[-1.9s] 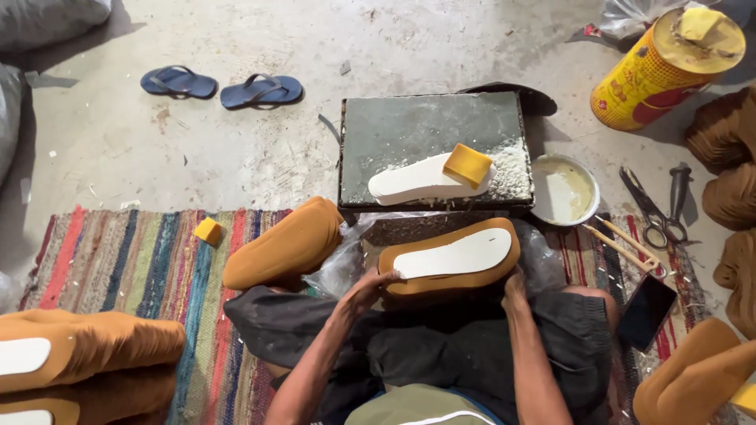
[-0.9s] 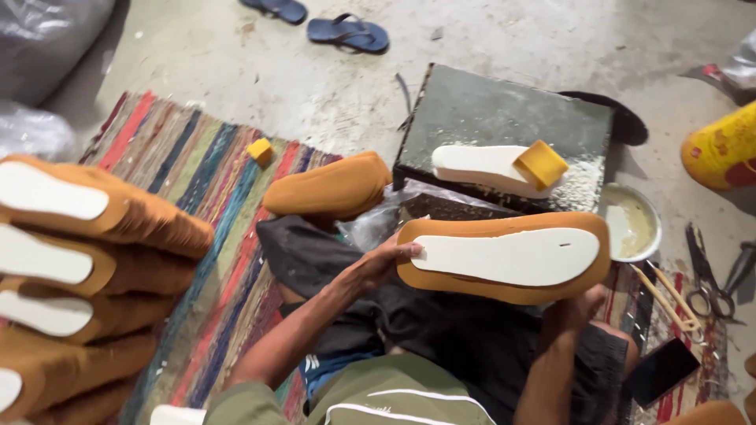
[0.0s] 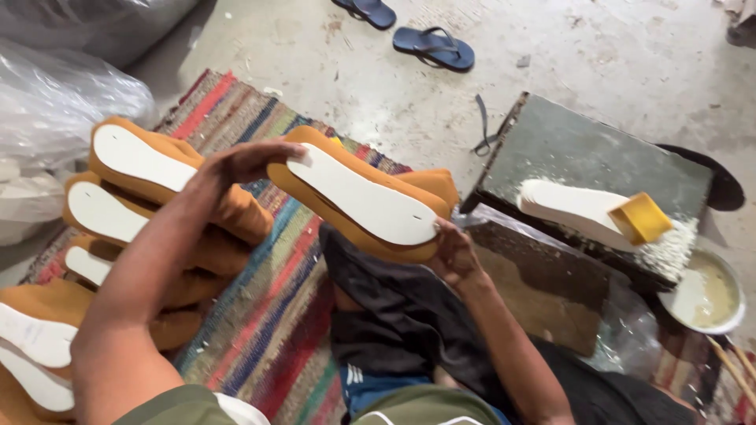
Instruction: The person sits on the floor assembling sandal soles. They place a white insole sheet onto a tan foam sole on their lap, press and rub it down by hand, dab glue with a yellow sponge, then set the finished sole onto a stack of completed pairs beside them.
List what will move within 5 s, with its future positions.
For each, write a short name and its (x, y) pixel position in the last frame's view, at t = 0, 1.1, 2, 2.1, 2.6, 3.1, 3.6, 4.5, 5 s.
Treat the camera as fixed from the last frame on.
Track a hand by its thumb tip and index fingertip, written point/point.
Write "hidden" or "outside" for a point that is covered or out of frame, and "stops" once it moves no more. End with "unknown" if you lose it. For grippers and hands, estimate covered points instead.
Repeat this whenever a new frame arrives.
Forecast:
stack of tan soles topped with a white insole: (358, 198) (263, 143) (264, 153) stops
tan foam sole: (419, 185) (419, 185) (408, 183) (418, 187) (518, 295) (551, 299) (527, 291) (582, 293) (582, 293)
right hand: (440, 223)/(418, 216) (312, 167)/(317, 172) (522, 307)/(517, 304) (530, 309)/(537, 302) (558, 341)/(559, 326) (617, 317)/(621, 312) (593, 314)/(606, 316) (595, 324)/(595, 320) (558, 334)/(557, 321)

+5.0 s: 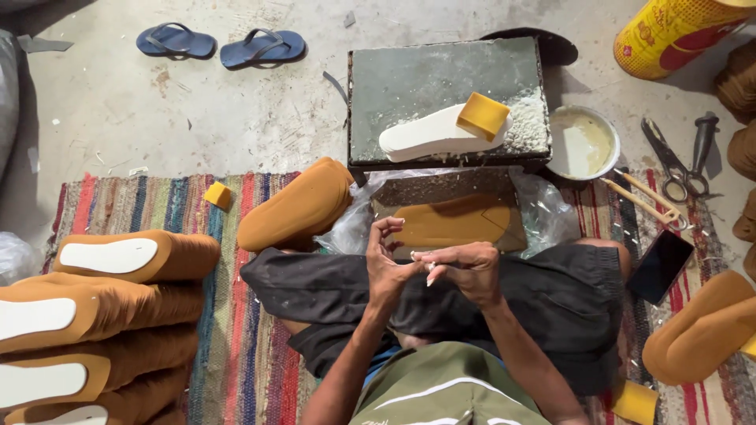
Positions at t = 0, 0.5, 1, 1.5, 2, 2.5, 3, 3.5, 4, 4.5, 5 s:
left hand: (429, 259)/(399, 222) (414, 244)/(408, 233) (327, 191)/(331, 166) (316, 182)/(321, 150) (273, 122)/(277, 113) (279, 128)/(291, 109) (300, 164)/(311, 133) (293, 174)/(303, 162) (319, 186)/(327, 179) (277, 158)/(246, 139) (283, 148)/(265, 127)
right hand: (432, 268)/(428, 257) (433, 250)/(430, 250) (369, 291)/(353, 241) (306, 174)/(301, 118) (292, 196)/(297, 129) (282, 247)/(290, 162) (304, 201)/(294, 149) (307, 225)/(302, 172) (356, 188)/(336, 151) (348, 209)/(319, 176) (347, 193)/(336, 187)

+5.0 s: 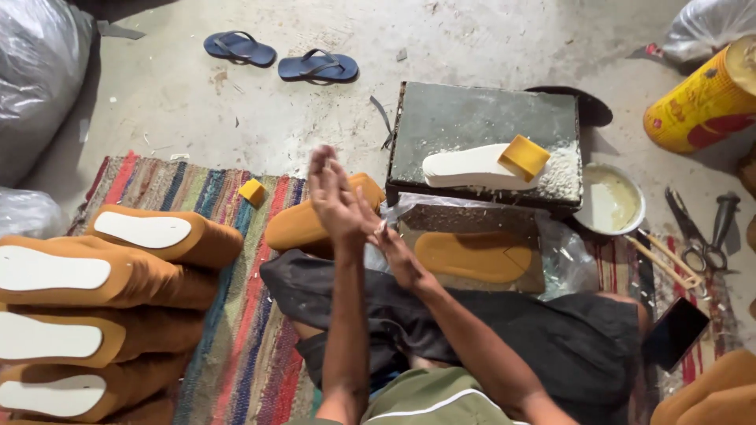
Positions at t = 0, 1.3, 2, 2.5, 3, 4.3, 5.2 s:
left hand: (340, 171)/(327, 151) (291, 182)/(287, 150) (335, 242)/(356, 199) (338, 227)/(349, 195) (356, 213)/(343, 191) (322, 183)/(296, 155) (325, 196)/(318, 169)
right hand: (387, 223)/(372, 217) (348, 261)/(335, 211) (329, 153)/(346, 104) (336, 168)/(331, 136) (348, 172)/(344, 146) (344, 233)/(337, 208) (340, 198)/(332, 164)

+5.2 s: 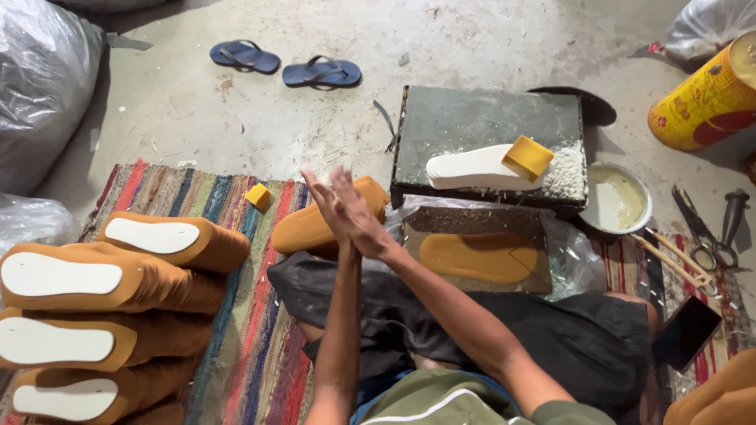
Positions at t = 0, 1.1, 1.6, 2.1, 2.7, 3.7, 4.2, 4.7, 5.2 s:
left hand: (324, 205)/(316, 179) (345, 237)/(334, 215) (364, 224)/(371, 227) (353, 221)/(358, 241) (333, 203)/(335, 230) (416, 284)/(401, 248) (347, 224)/(317, 192) (417, 271)/(415, 256) (436, 287)/(435, 257)
right hand: (337, 206)/(328, 174) (342, 242)/(322, 217) (363, 235)/(355, 215) (359, 267)/(354, 247) (354, 287)/(341, 263) (410, 205)/(394, 179) (375, 277)/(357, 245) (443, 260)/(442, 251) (500, 291)/(511, 267)

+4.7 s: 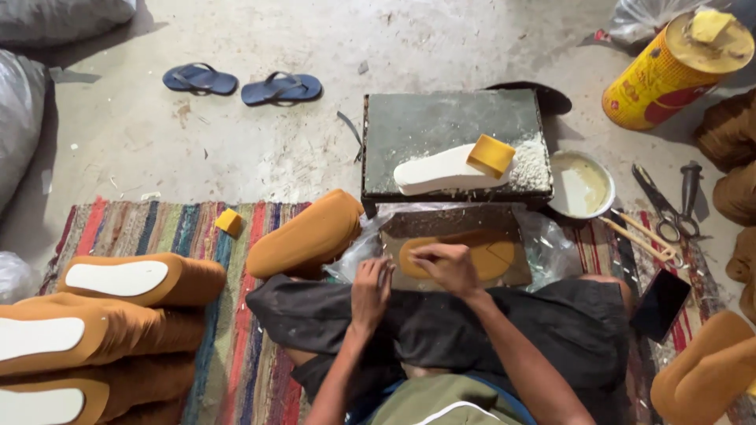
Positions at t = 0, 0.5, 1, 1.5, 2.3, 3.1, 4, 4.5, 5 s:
yellow glue sponge: (490, 156) (490, 156) (490, 156) (577, 201) (592, 253) (588, 262) (585, 190) (578, 198) (599, 181)
left hand: (393, 269)/(390, 254) (414, 282)/(410, 252) (397, 224)/(390, 210) (412, 194)/(398, 191) (395, 201)/(388, 161) (399, 203)/(405, 199) (394, 209)/(403, 204) (398, 212)/(404, 206) (398, 204)/(404, 199)
right hand: (417, 256)/(415, 248) (476, 279)/(484, 253) (515, 217)/(523, 215) (578, 209)/(581, 197) (593, 271)/(588, 256) (590, 278)/(592, 262) (573, 206)/(571, 204) (568, 208)/(571, 203) (600, 188)/(601, 173)

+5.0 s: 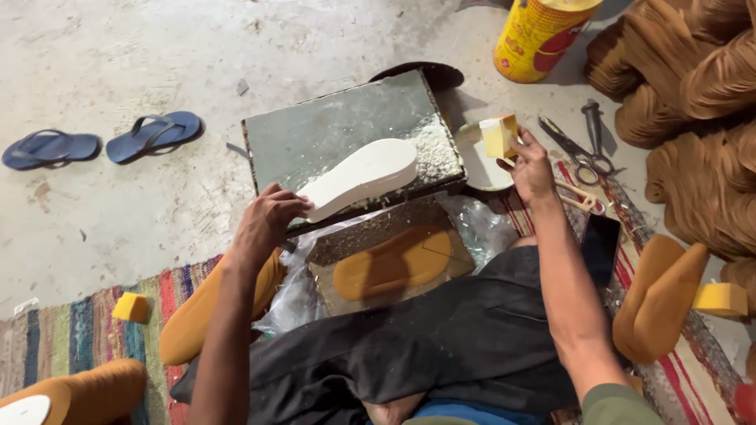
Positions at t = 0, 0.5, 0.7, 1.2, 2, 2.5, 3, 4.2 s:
yellow glue sponge: (499, 137) (488, 143) (504, 125) (347, 165) (375, 163) (365, 207) (454, 153) (388, 152)
white insole sheet: (359, 174) (359, 174) (359, 174) (359, 174) (359, 174) (359, 174) (359, 174) (388, 286)
left hand: (305, 216)/(309, 208) (302, 212)/(307, 205) (303, 208)/(311, 202) (311, 212)/(324, 201) (370, 138)/(374, 126) (349, 170)/(356, 148) (313, 200)/(309, 196) (327, 303)/(318, 285)
right hand: (511, 137)/(509, 120) (485, 154)/(491, 133) (509, 131)/(511, 116) (366, 172)/(352, 157) (385, 172)/(388, 152) (355, 222)/(347, 199) (443, 167)/(443, 145) (445, 263)/(450, 249)

